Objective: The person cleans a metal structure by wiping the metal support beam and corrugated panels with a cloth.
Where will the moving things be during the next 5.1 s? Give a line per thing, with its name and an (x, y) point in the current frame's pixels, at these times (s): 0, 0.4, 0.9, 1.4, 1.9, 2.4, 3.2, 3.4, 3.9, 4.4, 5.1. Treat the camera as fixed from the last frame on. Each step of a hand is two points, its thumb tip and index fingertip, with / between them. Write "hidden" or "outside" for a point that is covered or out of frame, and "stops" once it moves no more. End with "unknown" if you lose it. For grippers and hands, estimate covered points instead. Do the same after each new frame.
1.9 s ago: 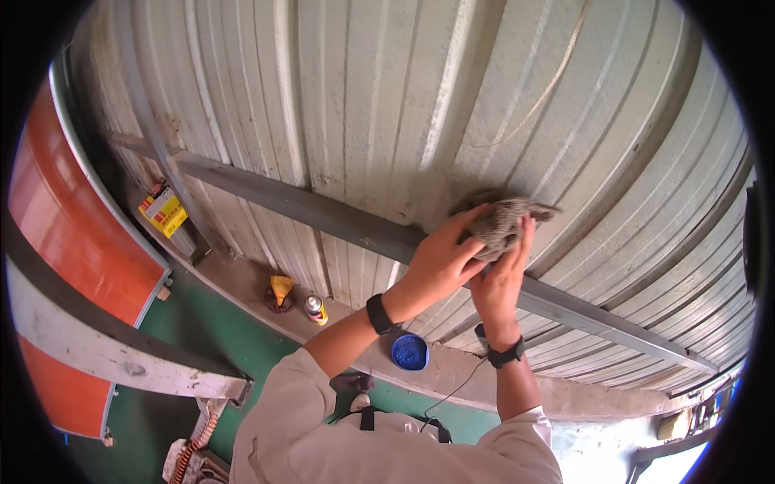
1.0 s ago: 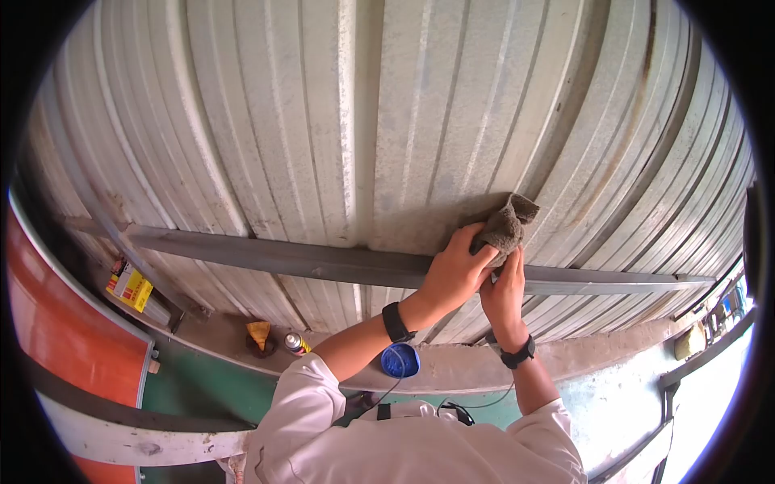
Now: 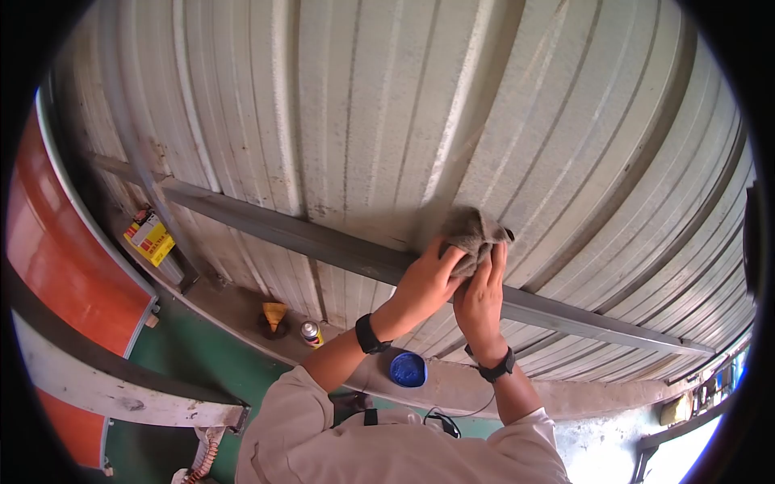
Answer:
gray-brown cloth: (477, 238) (501, 174) (516, 240) (478, 171) (455, 268) (562, 309) (466, 320) (441, 316) (470, 317) (431, 332) (404, 327)
left hand: (462, 273)/(466, 247) (493, 217)/(494, 181) (495, 277)/(507, 252) (472, 207)/(473, 177) (457, 296)/(461, 268) (559, 339)/(569, 316) (451, 340)/(457, 333) (427, 337)/(429, 327) (461, 337)/(462, 320) (422, 344)/(425, 332) (399, 338)/(395, 324)
right hand: (464, 273)/(486, 241) (500, 218)/(516, 176) (503, 268)/(524, 241) (479, 213)/(502, 166) (446, 313)/(464, 287) (553, 345)/(568, 320) (451, 345)/(475, 327) (430, 339)/(448, 317) (459, 334)/(477, 319) (426, 349)/(436, 332) (403, 340)/(405, 330)

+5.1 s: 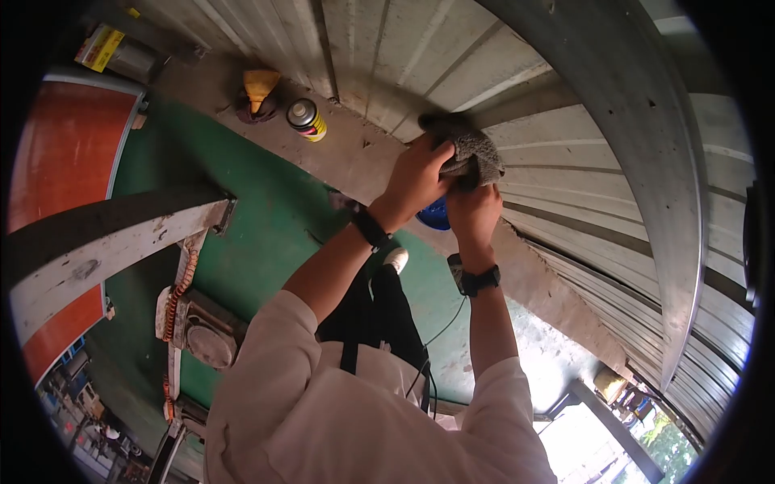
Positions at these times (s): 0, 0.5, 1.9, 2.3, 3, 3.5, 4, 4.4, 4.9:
gray-brown cloth: (470, 155) (514, 202) (609, 275) (537, 236) (603, 238) (507, 179) hidden hidden hidden
left hand: (454, 171)/(456, 145) (504, 223)/(510, 200) (587, 295)/(604, 280) (526, 246)/(534, 228) (588, 250)/(612, 229) (406, 272)/(484, 188) unknown
right hand: (458, 176)/(468, 159) (505, 230)/(518, 211) (580, 287)/(603, 285) (524, 247)/(534, 237) (572, 244)/(605, 227) (443, 227)/(496, 175) unknown

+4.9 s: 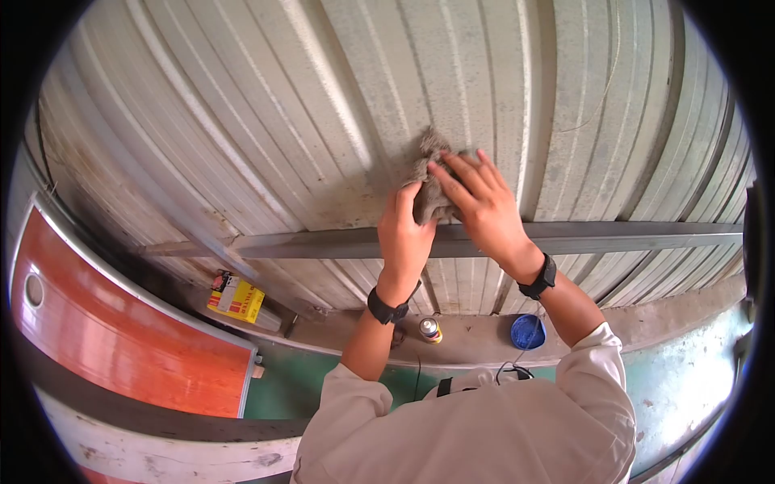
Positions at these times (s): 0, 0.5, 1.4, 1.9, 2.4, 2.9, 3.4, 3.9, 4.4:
gray-brown cloth: (436, 179) (477, 198) (517, 177) (514, 129) (446, 199) (404, 186) (447, 239) (549, 238) (610, 249)
left hand: (433, 209)/(421, 181) (464, 230)/(465, 202) (507, 202)/(510, 173) (503, 155)/(505, 117) (440, 224)/(434, 196) (412, 202)/(394, 171) (458, 271)/(434, 227) (548, 267)/(533, 232) (603, 279)/(598, 243)
right hand: (460, 199)/(436, 164) (501, 219)/(484, 181) (541, 205)/(524, 154) (541, 160)/(520, 106) (474, 215)/(451, 182) (434, 198)/(418, 172) (465, 257)/(455, 240) (560, 257)/(552, 243) (622, 270)/(613, 246)

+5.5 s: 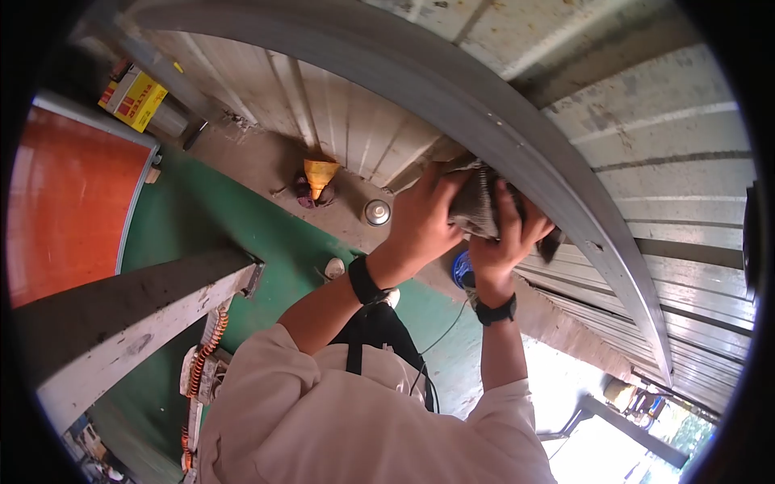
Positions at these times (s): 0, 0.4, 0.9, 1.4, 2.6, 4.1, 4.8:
gray-brown cloth: (487, 203) (503, 228) (470, 197) (463, 220) (462, 265) (110, 418) (108, 400)
left hand: (465, 211)/(470, 174) (482, 245)/(494, 218) (451, 214)/(454, 177) (449, 230)/(456, 207) (453, 282)/(452, 256) (129, 422)/(112, 426) (122, 407)/(108, 412)
right hand: (484, 203)/(503, 183) (483, 229)/(513, 222) (464, 203)/(478, 182) (456, 226)/(469, 216) (466, 277)/(470, 258) (120, 417)/(101, 415) (120, 402)/(99, 392)

